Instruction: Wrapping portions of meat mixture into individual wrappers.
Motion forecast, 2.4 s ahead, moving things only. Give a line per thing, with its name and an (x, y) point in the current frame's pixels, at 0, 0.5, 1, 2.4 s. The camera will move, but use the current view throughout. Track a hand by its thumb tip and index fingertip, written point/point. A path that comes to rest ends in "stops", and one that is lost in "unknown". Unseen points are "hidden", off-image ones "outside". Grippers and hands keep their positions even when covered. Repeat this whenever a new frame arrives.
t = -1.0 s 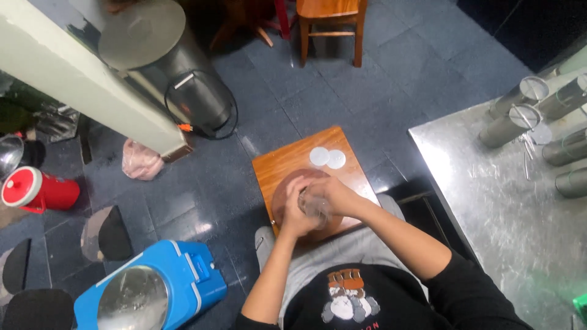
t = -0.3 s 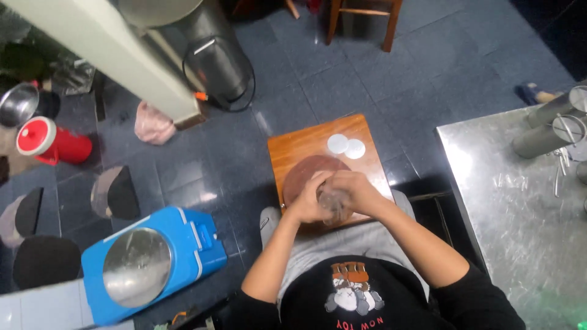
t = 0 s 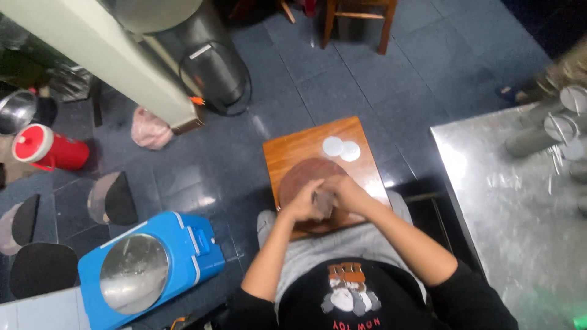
left hand: (324, 218)/(325, 179) (327, 194)/(325, 190) (328, 194)/(323, 196) (323, 197)/(316, 197)
right hand: (330, 194)/(325, 193) (324, 188)/(322, 190) (331, 223)/(320, 177) (312, 207)/(324, 186)

